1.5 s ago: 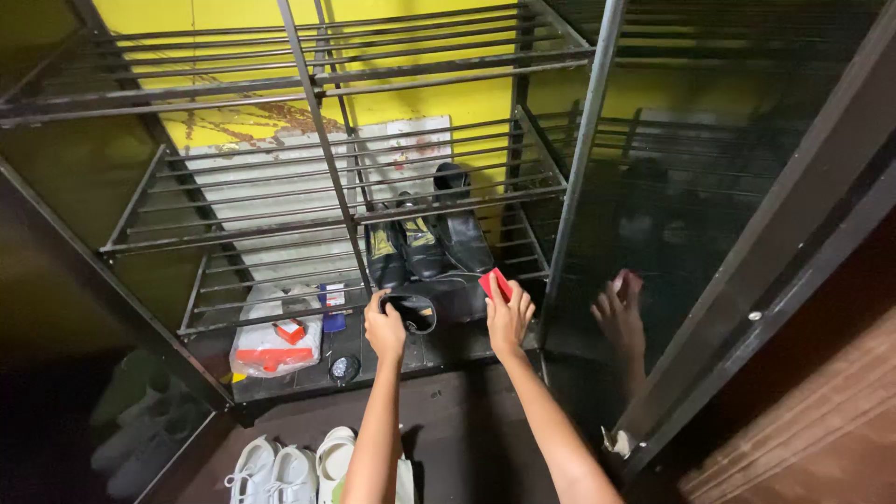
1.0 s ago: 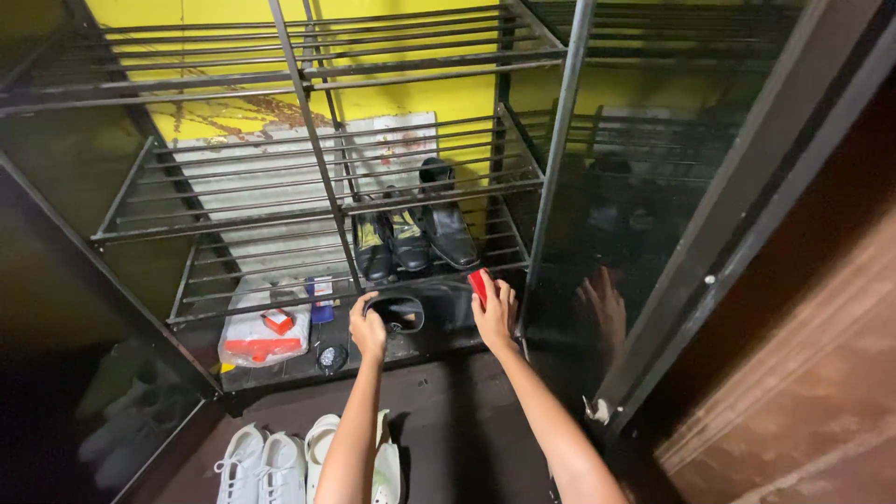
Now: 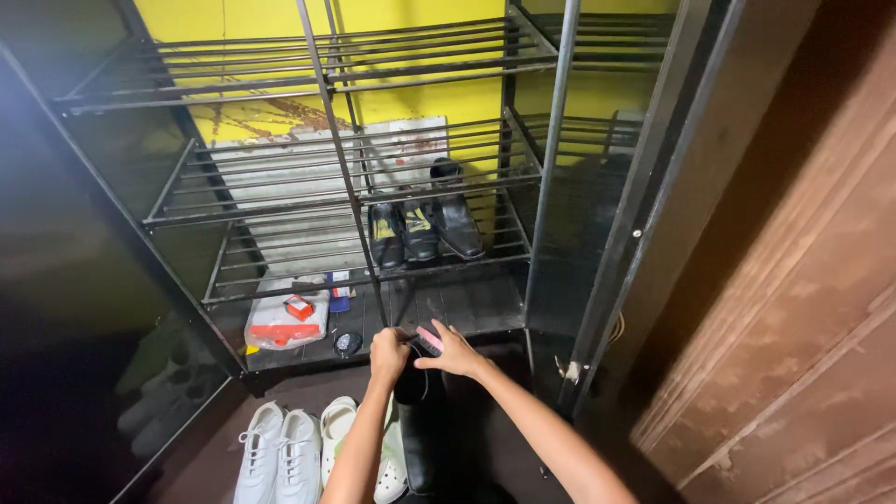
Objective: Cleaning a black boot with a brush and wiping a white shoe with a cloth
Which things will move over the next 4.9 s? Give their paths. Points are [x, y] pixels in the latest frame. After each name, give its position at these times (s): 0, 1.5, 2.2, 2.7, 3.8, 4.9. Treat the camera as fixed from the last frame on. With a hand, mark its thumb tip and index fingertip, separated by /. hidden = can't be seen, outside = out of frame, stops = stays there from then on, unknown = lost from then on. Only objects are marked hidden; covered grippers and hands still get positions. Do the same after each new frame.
black leather ankle boot: [419, 406] [420, 324] [415, 325] [413, 303] [416, 276] [410, 278]
red shoe brush: [428, 340] [464, 270] [466, 262] [470, 271] [435, 265] [427, 235]
left hand: [404, 343]/[407, 330] [441, 345]/[402, 286] [403, 342]/[376, 339] [394, 317]/[397, 320] [399, 285]/[405, 312] [399, 291]/[394, 316]
right hand: [417, 366]/[434, 317] [446, 283]/[453, 282] [449, 272]/[458, 268] [477, 262]/[470, 262] [434, 279]/[438, 249] [428, 251]/[430, 223]

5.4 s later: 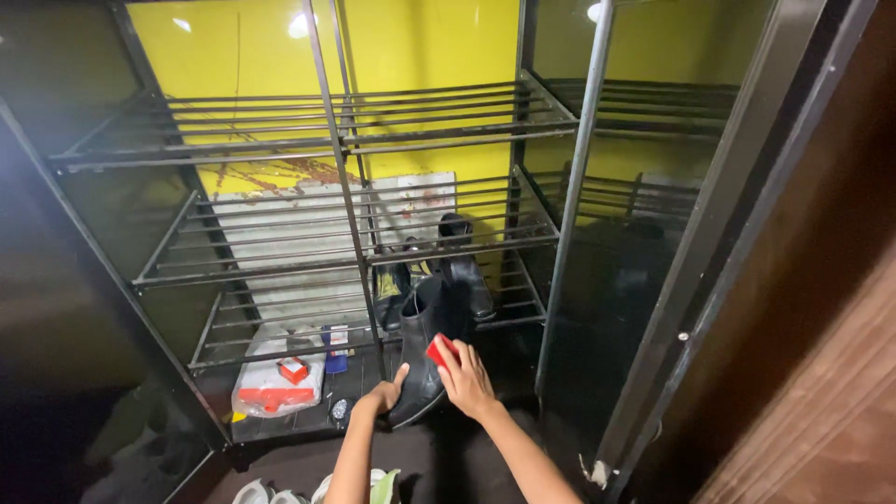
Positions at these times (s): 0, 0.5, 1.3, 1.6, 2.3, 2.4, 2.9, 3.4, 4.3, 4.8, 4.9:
red shoe brush: [441, 350] [440, 355] [446, 319] [443, 354] [443, 333] [443, 319] [449, 323] [434, 387] [448, 304] [442, 345] [437, 361]
right hand: [439, 368]/[438, 335] [439, 375]/[429, 345] [444, 333]/[446, 305] [440, 372]/[436, 341] [448, 351]/[437, 322] [448, 338]/[440, 309] [451, 339]/[454, 310] [441, 405]/[420, 380] [450, 319]/[451, 288] [440, 362]/[436, 333] [437, 379]/[427, 350]

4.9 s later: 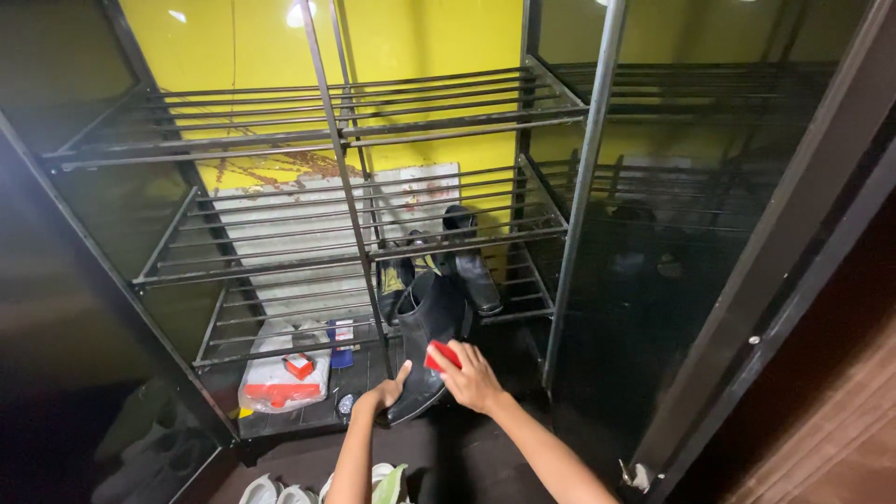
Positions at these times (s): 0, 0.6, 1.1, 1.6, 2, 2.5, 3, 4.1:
red shoe brush: [441, 357] [438, 338] [439, 296] [434, 352] [429, 386] [436, 323] [455, 298] [435, 365]
right hand: [442, 375]/[431, 347] [438, 358]/[424, 330] [435, 312]/[437, 283] [431, 368]/[423, 341] [434, 400]/[411, 384] [437, 341]/[425, 313] [453, 310]/[459, 281] [440, 382]/[419, 358]

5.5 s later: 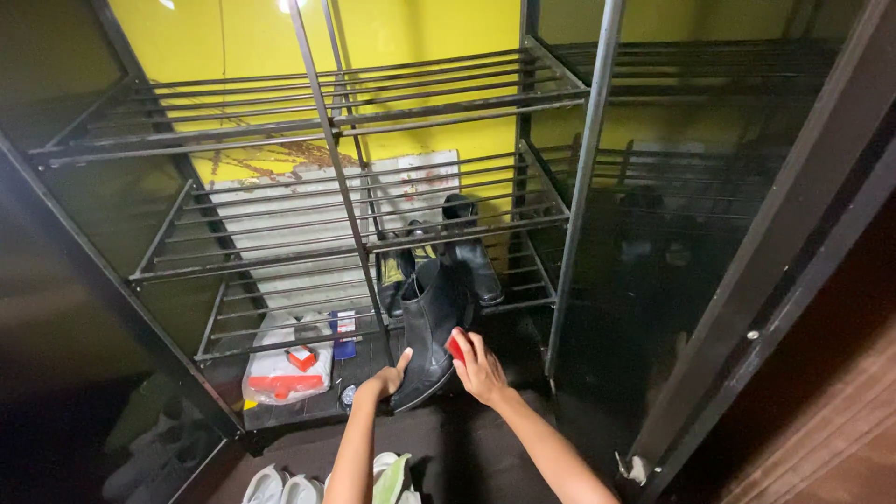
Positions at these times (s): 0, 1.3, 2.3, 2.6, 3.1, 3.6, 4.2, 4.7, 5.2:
red shoe brush: [456, 346] [442, 302] [466, 313] [459, 334] [444, 355] [433, 317] [442, 289] [458, 311] [441, 358]
right hand: [454, 361]/[457, 328] [440, 321]/[437, 290] [461, 318]/[477, 296] [455, 344]/[465, 315] [444, 373]/[427, 347] [431, 335]/[421, 307] [438, 300]/[449, 271] [452, 318]/[468, 294] [437, 376]/[431, 346]

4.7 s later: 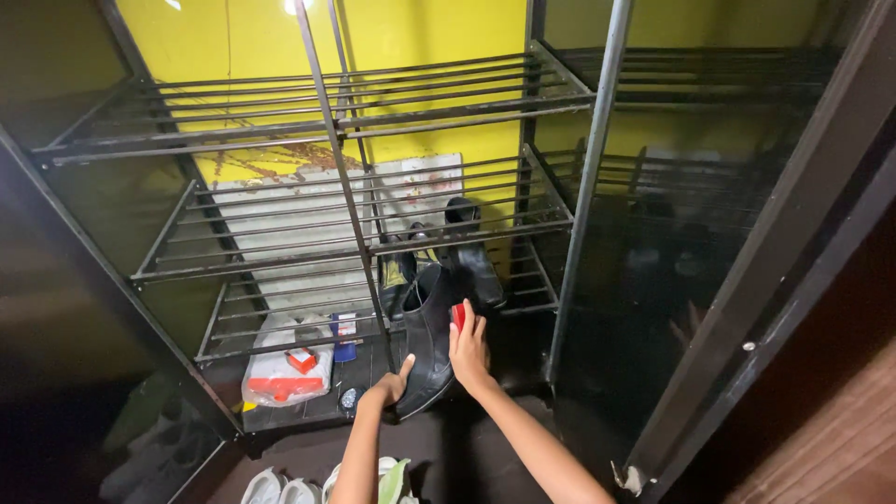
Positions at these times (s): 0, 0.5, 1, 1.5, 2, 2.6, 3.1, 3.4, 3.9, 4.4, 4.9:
red shoe brush: [458, 316] [440, 363] [436, 334] [439, 298] [461, 307] [463, 334] [442, 344] [437, 324] [432, 286] [475, 309] [470, 333]
right hand: [452, 324]/[468, 299] [436, 382]/[430, 351] [433, 350]/[423, 325] [431, 314]/[439, 282] [455, 309]/[472, 292] [458, 341]/[471, 317] [438, 359]/[436, 328] [433, 342]/[426, 312] [427, 297]/[436, 269] [470, 310]/[485, 297] [464, 336]/[480, 316]

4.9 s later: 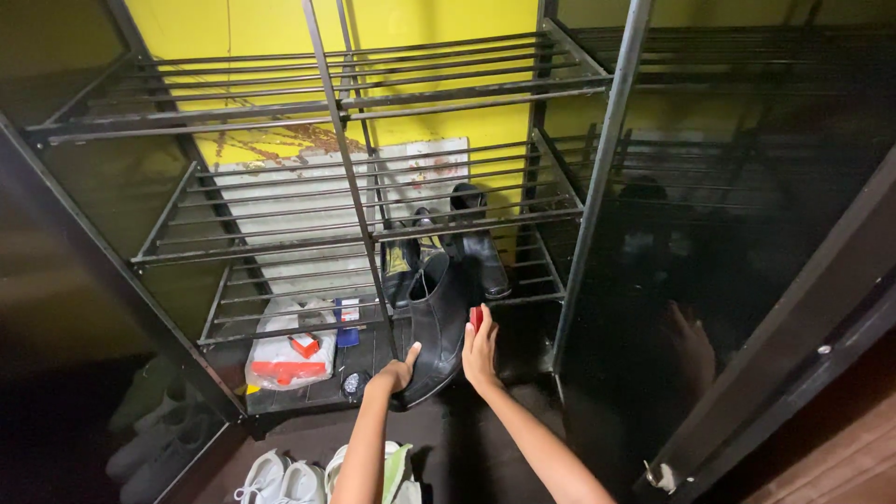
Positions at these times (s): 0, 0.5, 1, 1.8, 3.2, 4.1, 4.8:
red shoe brush: [475, 319] [464, 340] [439, 337] [436, 281] [447, 331] [464, 294] [456, 344]
left hand: [417, 343]/[399, 364] [417, 341]/[399, 359] [413, 348]/[413, 343] [412, 339]/[395, 364] [415, 337]/[399, 362] stops
right hand: [469, 323]/[486, 302] [460, 349]/[470, 320] [437, 352]/[428, 323] [428, 295]/[433, 264] [443, 349]/[439, 318] [460, 299]/[473, 278] [450, 355]/[457, 325]

